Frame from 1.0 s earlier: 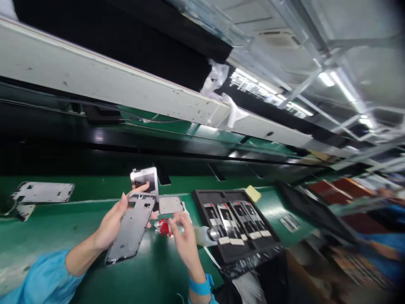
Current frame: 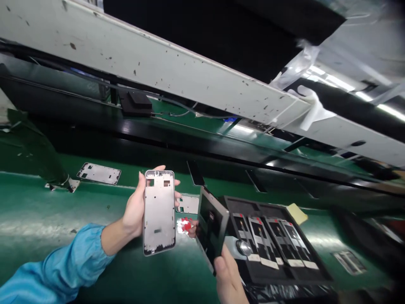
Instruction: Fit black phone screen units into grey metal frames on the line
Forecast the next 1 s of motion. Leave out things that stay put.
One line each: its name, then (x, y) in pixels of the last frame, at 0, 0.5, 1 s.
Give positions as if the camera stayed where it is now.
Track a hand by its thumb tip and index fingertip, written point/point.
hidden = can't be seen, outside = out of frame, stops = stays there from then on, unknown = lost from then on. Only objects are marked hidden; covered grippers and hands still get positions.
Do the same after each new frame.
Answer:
grey metal phone frame: (159, 212) (154, 204) (160, 213)
black phone screen unit: (211, 228) (185, 232) (175, 216)
left hand: (143, 171)/(164, 168) (137, 165)/(153, 160) (162, 185)/(167, 174)
right hand: (210, 251)/(202, 225) (184, 259)/(182, 227) (166, 237)/(177, 201)

